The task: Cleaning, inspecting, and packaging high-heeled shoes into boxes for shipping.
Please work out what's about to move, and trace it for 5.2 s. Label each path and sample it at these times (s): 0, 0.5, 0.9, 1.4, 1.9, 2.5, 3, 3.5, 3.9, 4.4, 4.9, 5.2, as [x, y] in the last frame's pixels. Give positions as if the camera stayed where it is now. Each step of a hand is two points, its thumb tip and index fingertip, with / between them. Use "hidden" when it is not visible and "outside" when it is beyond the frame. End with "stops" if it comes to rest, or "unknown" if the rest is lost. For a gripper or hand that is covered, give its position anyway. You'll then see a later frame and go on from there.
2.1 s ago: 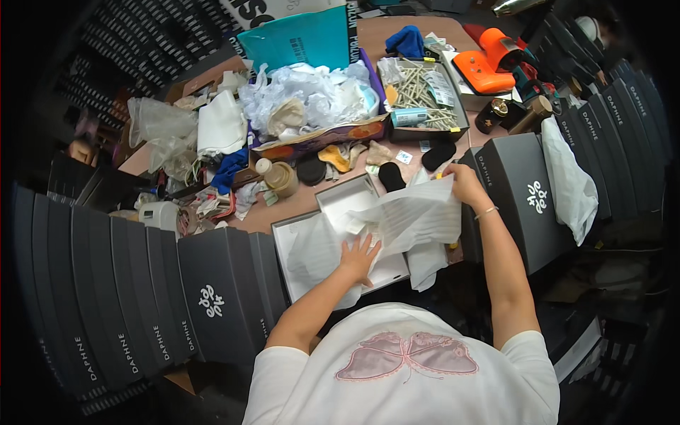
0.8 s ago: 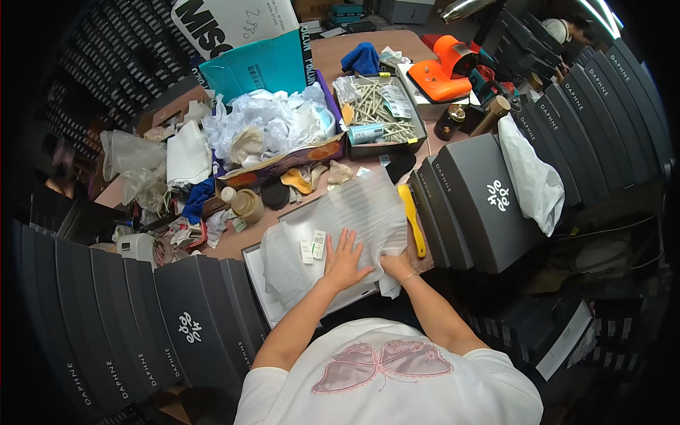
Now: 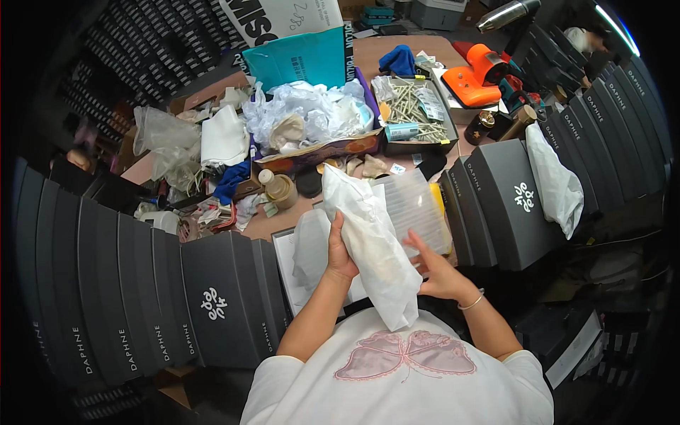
translucent white foam wrapping sheet: [402, 212] [402, 212] [402, 212] [370, 236] [373, 226] [393, 225] [394, 218] [394, 218] [394, 218] [391, 223] [363, 232] [389, 243]
shoe in white dust bag: [372, 244] [389, 256] [416, 218] [340, 248] [341, 232] [341, 232] [341, 232] hidden hidden hidden hidden hidden
shoe in white dust bag: [556, 183] [556, 183] [556, 183] [556, 183] [556, 183] [554, 183] [526, 193] [345, 264] [350, 240] [359, 235] hidden hidden
gray shoebox lid: [293, 270] [293, 270] [293, 270] [293, 270] [293, 270] [293, 270] [293, 270] [293, 270] [293, 270] [293, 270] [301, 275] [321, 273]
left hand: [337, 212]/[365, 204] [361, 228]/[365, 222] [365, 259]/[330, 233] [314, 271]/[314, 263] [352, 263]/[344, 255] [375, 260]/[367, 252] [449, 201]/[468, 213] [335, 307]/[300, 270] [337, 232]/[319, 219] [360, 246]/[349, 234] [339, 299]/[331, 292] [318, 320]/[319, 309]
right hand: [405, 291]/[410, 232] [470, 303]/[464, 283] [430, 250]/[427, 225] [364, 269]/[363, 253] [382, 259]/[381, 242] [576, 198]/[577, 187] [517, 175]/[516, 160] [383, 287]/[375, 292] [359, 267]/[356, 234] [406, 256]/[404, 243] [351, 278]/[343, 252] [360, 267]/[361, 235]

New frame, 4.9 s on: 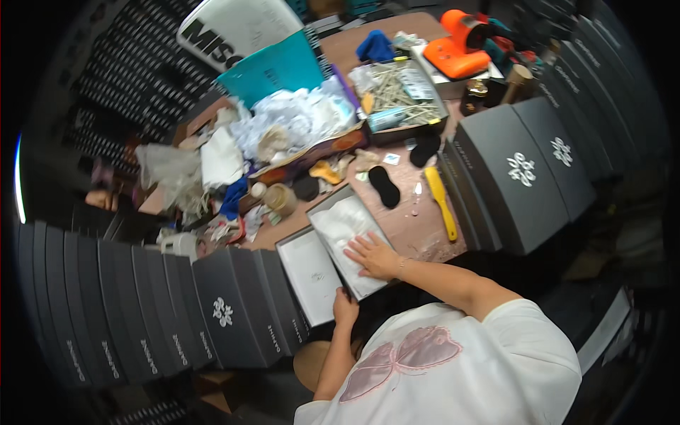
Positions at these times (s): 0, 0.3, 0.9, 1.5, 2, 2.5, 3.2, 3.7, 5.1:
translucent white foam wrapping sheet: [348, 232] [367, 242] hidden hidden hidden hidden hidden hidden hidden
gray shoebox base: [354, 240] [354, 240] [348, 245] [340, 284] [410, 253] [568, 146] stops
gray shoebox lid: [311, 276] [310, 275] [324, 261] [307, 296] [338, 268] [542, 148] stops
gray shoebox base: [255, 297] [255, 297] hidden hidden hidden hidden [267, 306] [353, 325] [365, 262]
gray shoebox lid: [221, 310] [221, 310] [221, 310] [221, 310] [221, 310] [221, 310] [223, 297] [330, 271] [357, 247]
left hand: [353, 296]/[344, 289] [315, 321]/[316, 310] [325, 262]/[330, 262] [311, 299]/[325, 284] [342, 288]/[362, 232] [539, 166]/[518, 139] [221, 308]/[211, 307] [308, 298]/[320, 287] [349, 271]/[339, 259]
right hand: [356, 275]/[345, 250] [358, 265]/[357, 233] [358, 239]/[372, 230] [362, 300]/[361, 261] [439, 303]/[426, 290] [477, 297]/[469, 292] [366, 300]/[357, 291] [373, 262]/[355, 267] [394, 267]/[395, 249]

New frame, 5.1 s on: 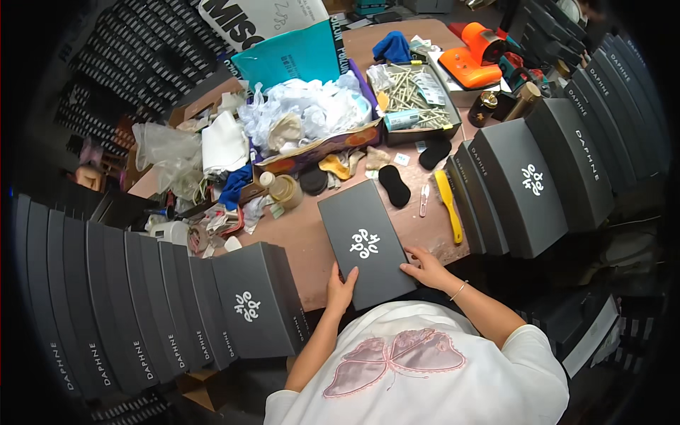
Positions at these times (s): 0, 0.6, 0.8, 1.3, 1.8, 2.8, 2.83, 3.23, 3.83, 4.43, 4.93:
gray shoebox base: [374, 260] [368, 263] [367, 288] [372, 261] stops
gray shoebox lid: [364, 244] [365, 245] [347, 246] [356, 233] [356, 233] [356, 233] [356, 233] [356, 233] [365, 234] stops
blue-backed label strip: [402, 119] [402, 119] [402, 119] [399, 125] [396, 135] [402, 117] stops
white size 235 barcode label: hidden hidden hidden hidden [401, 126] [402, 148] [398, 155] [386, 179] [373, 269] [366, 272] [365, 272]
left hand: [356, 268]/[344, 256] [352, 287]/[350, 278] [322, 284]/[342, 283] [317, 237]/[307, 226] [392, 123]/[392, 122] [388, 120]/[385, 121] [385, 130]/[391, 132] [341, 197]/[339, 182] [353, 303]/[342, 249] [357, 292]/[344, 248] [357, 291]/[344, 249]
right hand: [402, 266]/[403, 249] [402, 270]/[400, 256] [411, 197]/[410, 184] [415, 123]/[414, 112] [424, 130]/[422, 123] [422, 146]/[424, 142] [416, 155]/[419, 150] [414, 171]/[417, 165] [386, 254]/[395, 249] [379, 256]/[388, 252] [380, 258]/[388, 251]

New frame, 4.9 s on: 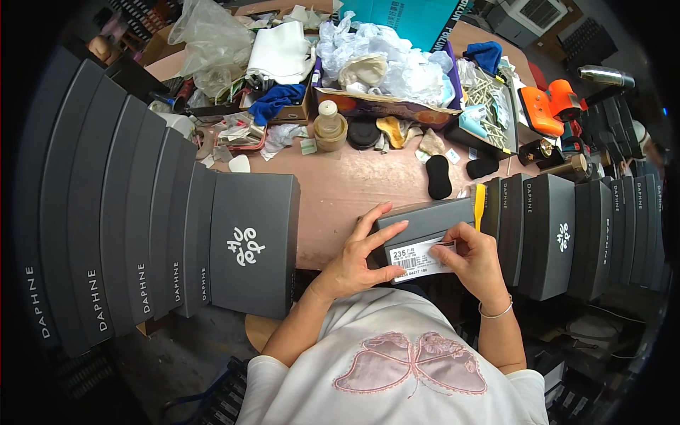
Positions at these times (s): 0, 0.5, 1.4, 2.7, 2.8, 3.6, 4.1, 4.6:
gray shoebox base: [427, 246] [423, 249] [394, 227] stops
gray shoebox lid: [425, 219] [422, 219] [408, 208] [243, 224] [243, 224] [268, 222] stops
cream high-heeled shoe: hidden hidden hidden [349, 216] [342, 212] [320, 199] stops
cream high-heeled shoe: hidden hidden hidden [404, 218] [393, 216] [380, 237] stops
left hand: [401, 275]/[407, 225] [400, 273]/[405, 222] [365, 220]/[373, 222] [346, 213]/[349, 202] [337, 206]/[331, 192] [248, 251]/[229, 242] stops
right hand: [436, 248]/[447, 245] [433, 249]/[457, 219] [437, 235]/[423, 238] [416, 220]/[420, 197] [403, 216]/[402, 194] [273, 214]/[263, 201] [281, 216]/[271, 205] [265, 209]/[264, 207]

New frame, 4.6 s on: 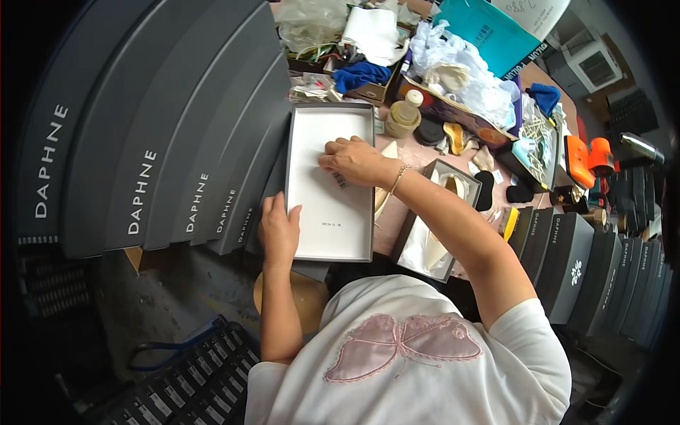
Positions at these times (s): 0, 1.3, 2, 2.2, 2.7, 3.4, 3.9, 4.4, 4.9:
gray shoebox lid: [331, 183] [325, 181] [322, 181] [330, 180] [336, 182] [333, 183] [333, 183] [334, 183] [358, 173]
cream high-heeled shoe: [446, 212] [466, 197] [469, 208] [450, 212] [445, 208] stops
small barcode sticker: [340, 180] [340, 180] [340, 180] [340, 180] [340, 180] [348, 178] [349, 177] [350, 178] [390, 164]
left hand: [297, 207]/[282, 194] [291, 206]/[275, 193] [289, 207]/[272, 194] [295, 205]/[276, 182] [338, 170]/[329, 168] [335, 171]/[330, 174] [338, 173]/[333, 175] [339, 177]/[332, 173] [313, 173]/[293, 140]
right hand: [333, 169]/[332, 166] [475, 224]/[470, 210] [492, 219]/[468, 206] [451, 221]/[449, 216] [362, 211]/[370, 171] [367, 211]/[364, 173] [369, 211]/[365, 171] [370, 211]/[365, 170] [392, 203]/[386, 166]

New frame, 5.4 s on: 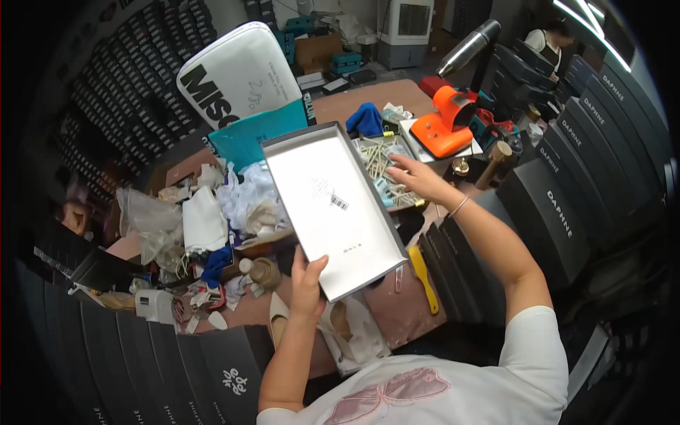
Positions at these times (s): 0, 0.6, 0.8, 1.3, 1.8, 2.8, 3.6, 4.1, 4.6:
gray shoebox lid: [333, 210] [404, 117] [403, 107] [413, 107] [420, 104] [415, 104] [413, 106] [415, 110] [414, 112]
small barcode sticker: [338, 202] [419, 99] [415, 93] [422, 100] [426, 101] [423, 103] [423, 108] stops
left hand: [325, 258]/[318, 237] [408, 140]/[396, 131] [412, 134]/[397, 124] [428, 142]/[409, 127] [430, 139]/[413, 124] [421, 141]/[406, 124] stops
right hand: [391, 173]/[392, 158] [432, 142]/[438, 136] [427, 122]/[434, 125] [416, 102]/[417, 113] [422, 103]/[423, 110] stops

